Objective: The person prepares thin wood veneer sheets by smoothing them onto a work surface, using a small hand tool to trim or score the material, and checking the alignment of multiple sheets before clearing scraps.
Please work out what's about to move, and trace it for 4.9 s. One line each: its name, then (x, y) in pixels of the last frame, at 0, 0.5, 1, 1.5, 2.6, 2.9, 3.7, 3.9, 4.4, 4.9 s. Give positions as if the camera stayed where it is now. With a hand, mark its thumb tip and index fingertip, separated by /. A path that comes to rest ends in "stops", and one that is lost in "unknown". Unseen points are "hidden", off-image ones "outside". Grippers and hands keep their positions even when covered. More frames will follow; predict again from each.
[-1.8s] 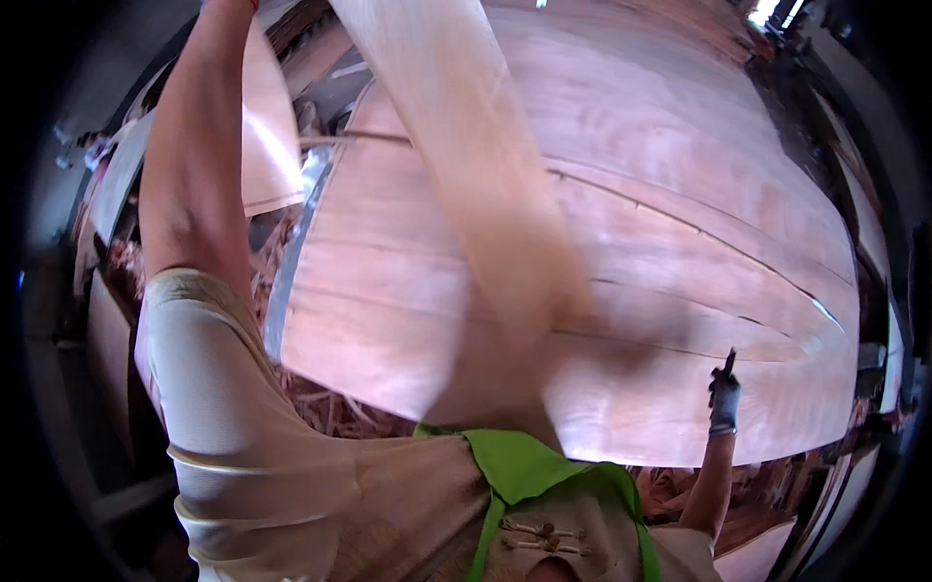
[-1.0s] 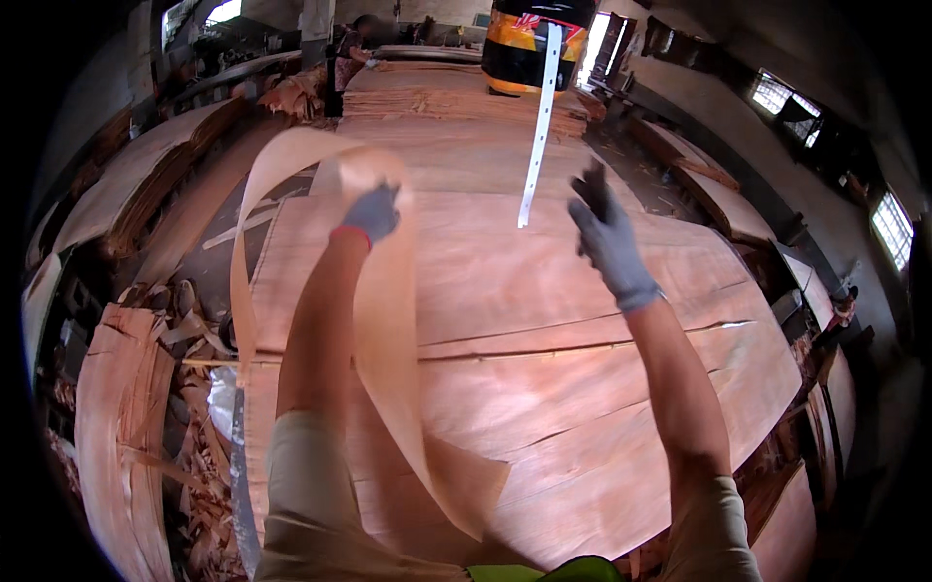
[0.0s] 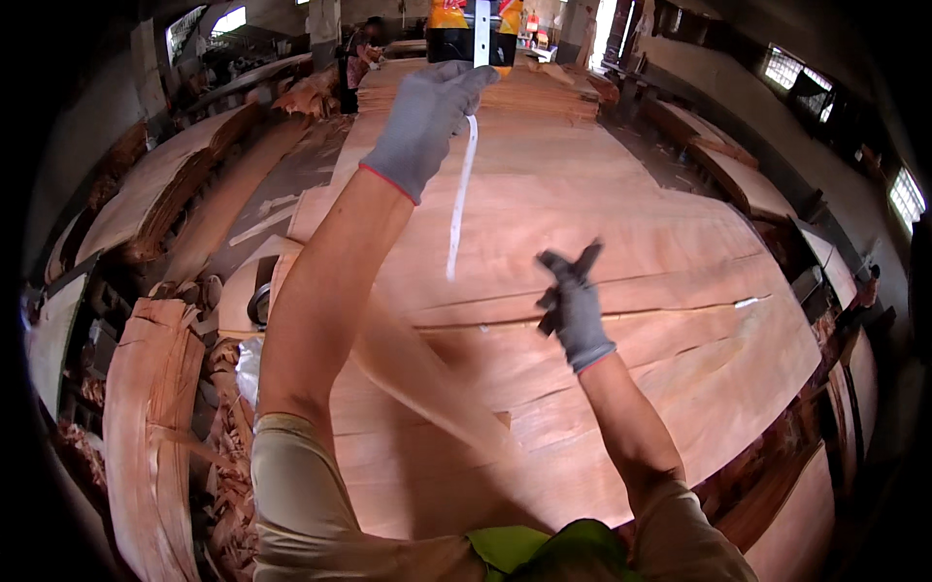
small dark knife: (585, 260) (612, 397) (633, 461) hidden (309, 471) (320, 493) (319, 437) (318, 471) (447, 418) (442, 493)
white paper tape strip: (462, 196) (566, 438) (605, 452) hidden (330, 537) (335, 546) (326, 489) (328, 513) (417, 466) (420, 492)
left hand: (488, 84)/(494, 83) (582, 383)/(589, 354) (554, 474)/(544, 443) (403, 562)/(399, 549) (292, 503)/(292, 483) (295, 500)/(298, 485) (303, 449)/(308, 437) (297, 455)/(306, 439) (396, 438)/(411, 424) (396, 436)/(416, 422)
right hand: (555, 264)/(547, 255) (589, 404)/(589, 385) (613, 465)/(607, 463) (612, 559)/(616, 556) (300, 483)/(308, 488) (309, 508)/(317, 501) (307, 451)/(313, 426) (308, 490)/(313, 471) (425, 433)/(431, 428) (427, 505)/(423, 503)

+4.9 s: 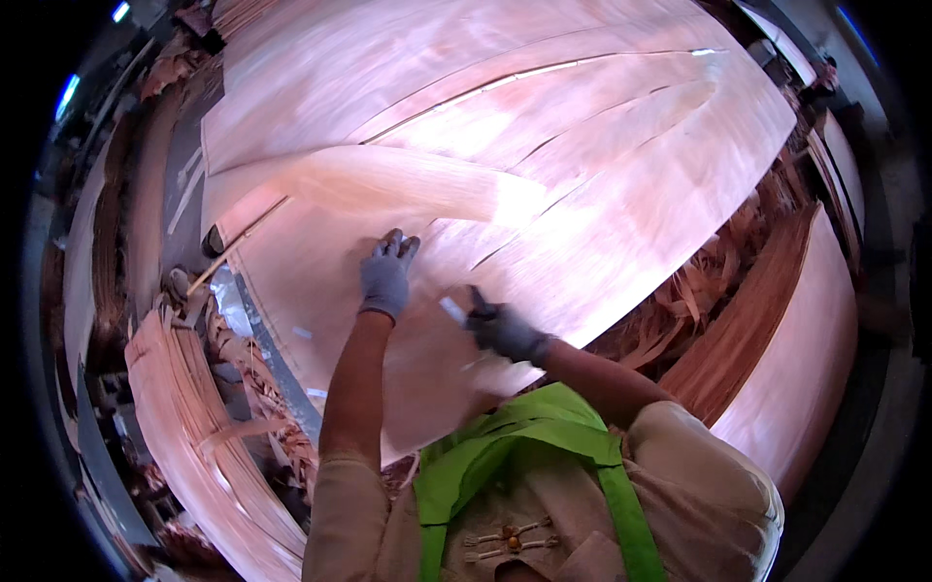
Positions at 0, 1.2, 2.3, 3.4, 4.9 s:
small dark knife: (478, 300) (599, 164) (740, 138) (719, 98) (696, 115)
white paper tape strip: (454, 311) (574, 172) (724, 133) hidden hidden
left hand: (401, 265)/(415, 238) (545, 194)/(545, 177) (604, 143)/(605, 131) (708, 100)/(709, 98) (675, 125)/(669, 112)
right hand: (468, 320)/(463, 322) (582, 175)/(586, 189) (730, 140)/(728, 142) (714, 105)/(716, 109) (690, 124)/(690, 125)

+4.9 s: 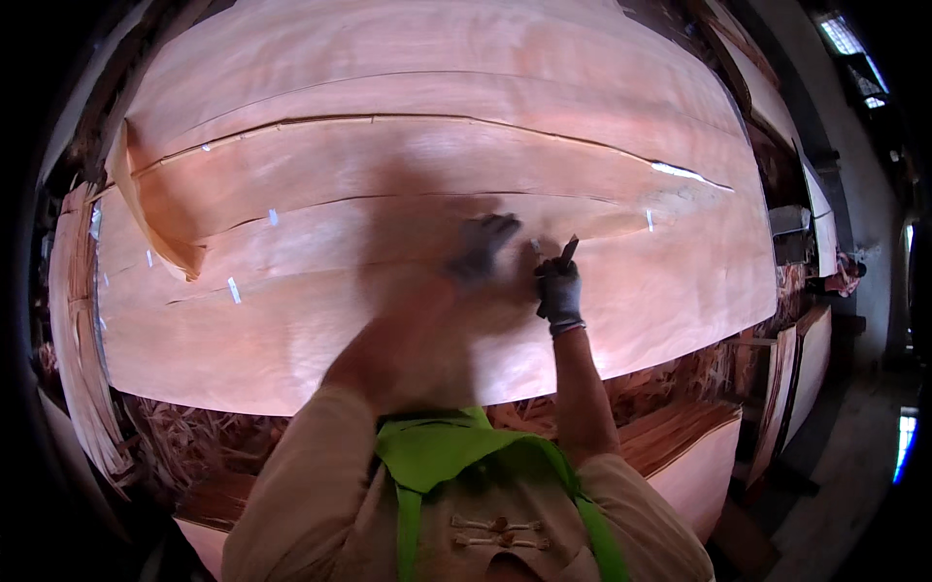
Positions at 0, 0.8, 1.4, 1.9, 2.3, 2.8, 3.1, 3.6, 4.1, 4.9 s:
long curled veneer strip: (138, 204) (138, 204) (138, 204) (138, 204) (130, 192) (83, 360) (83, 411) (76, 435) (108, 485) hidden
small dark knife: (568, 250) (550, 174) (546, 180) hidden hidden hidden (263, 340) (128, 350) (102, 337) (98, 324)
left hand: (505, 251)/(510, 229) (408, 249)/(412, 222) (408, 247)/(412, 222) (318, 216)/(293, 190) (153, 217)/(148, 217) (88, 428)/(85, 419) (98, 488)/(93, 478) unknown
right hand: (546, 259)/(549, 259) (538, 192)/(545, 196) (535, 193)/(547, 203) (420, 241)/(430, 233) (427, 241)/(439, 229) (406, 244)/(417, 239) (256, 345)/(261, 347) (132, 365)/(141, 365) (107, 357)/(110, 360) (104, 328)/(106, 329)

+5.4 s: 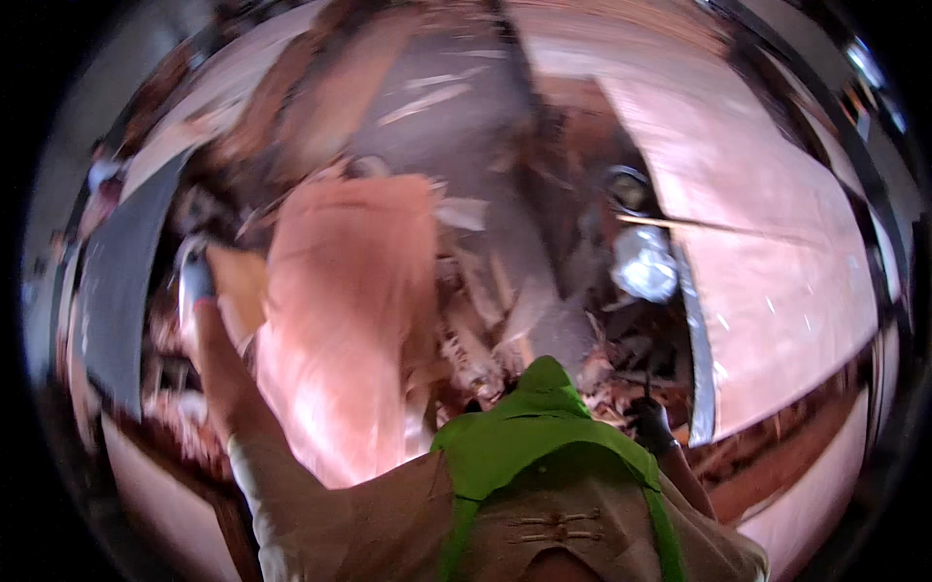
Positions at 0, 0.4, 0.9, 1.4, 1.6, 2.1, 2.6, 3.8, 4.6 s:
long curled veneer strip: (236, 288) (342, 224) (353, 454) (379, 559) stops
small dark knife: (647, 387) (659, 296) (664, 248) hidden hidden hidden hidden hidden outside
long thin bamboo stick: (743, 230) (743, 230) (752, 238) (764, 322) (792, 308) (799, 322) hidden hidden hidden
large pink veneer sheet: (765, 298) (765, 298) (765, 298) (768, 312) (776, 305) (804, 335) (798, 358) (796, 379) (766, 539)
left hand: (190, 237)/(188, 233) (276, 161)/(268, 163) (663, 188)/(655, 185) (686, 249)/(678, 245) (687, 233)/(679, 227) (788, 308)/(785, 303) (713, 433)/(710, 425) (669, 406)/(672, 411) (652, 486)/(659, 483)
right hand: (633, 397)/(629, 399) (646, 301)/(639, 303) (653, 236)/(646, 238) (644, 370)/(640, 375) (640, 371)/(639, 378) (669, 364)/(655, 366) (666, 370)/(651, 373) (744, 438)/(741, 441) outside

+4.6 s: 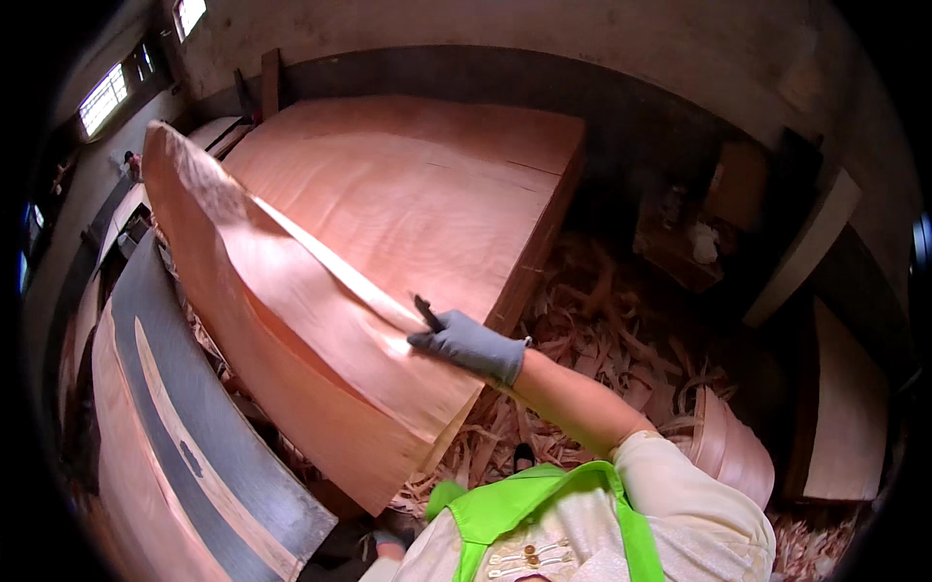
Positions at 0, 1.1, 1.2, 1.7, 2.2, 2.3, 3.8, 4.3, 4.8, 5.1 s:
small dark knife: (428, 314) (553, 100) (549, 94) (551, 102) (559, 132) (559, 134) (586, 145) (572, 156) (574, 155) hidden
large pink veneer sheet: (313, 320) (416, 137) (427, 131) (451, 114) (434, 136) (427, 145) (460, 185) (499, 158) (482, 139) (444, 163)
left hand: (402, 487)/(394, 474) (363, 331)/(355, 335) (375, 301)/(357, 309) (464, 258)/(441, 273) (465, 313)/(453, 324) (459, 335)/(451, 341) (456, 354)/(459, 358) (461, 406)/(474, 404) (477, 346)/(476, 358) (539, 247)/(518, 242)
right hand: (404, 340)/(412, 345) (548, 110)/(548, 117) (546, 104)/(544, 108) (556, 103)/(558, 102) (556, 130)/(564, 133) (560, 133)/(566, 133) (580, 154)/(576, 154) (574, 156)/(573, 156) (575, 154)/(576, 149) (590, 167)/(589, 161)

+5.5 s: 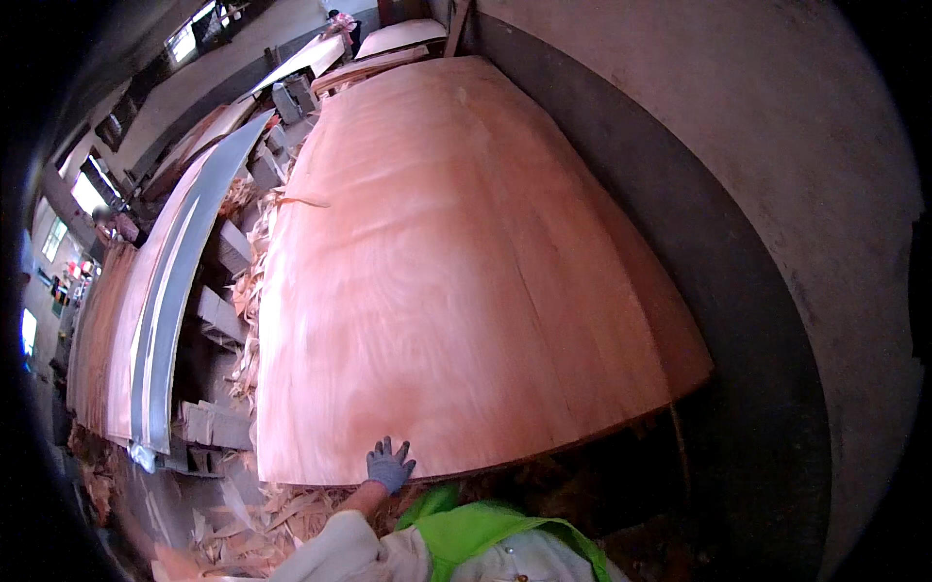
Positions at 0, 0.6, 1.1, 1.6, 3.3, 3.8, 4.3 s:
small dark knife: hidden hidden hidden hidden hidden (157, 423) (175, 444)
long thin bamboo stick: (676, 429) (633, 183) (425, 277) (392, 314) (123, 381) (117, 437) (127, 428)
narrow tapered veneer scrap with a hole: (157, 298) (157, 298) (157, 298) (157, 298) (157, 298) (157, 298) (178, 350)
left hand: (414, 463)/(406, 443) (418, 456)/(410, 439) (423, 453)/(414, 434) (387, 538)/(384, 522) (182, 510)/(176, 499) (152, 517)/(151, 508) (152, 517)/(155, 520)
right hand: (644, 488)/(651, 488) (634, 470)/(638, 471) (587, 469)/(590, 472) (510, 515)/(515, 516) (171, 455)/(173, 460) (158, 430)/(161, 427) (172, 451)/(180, 453)

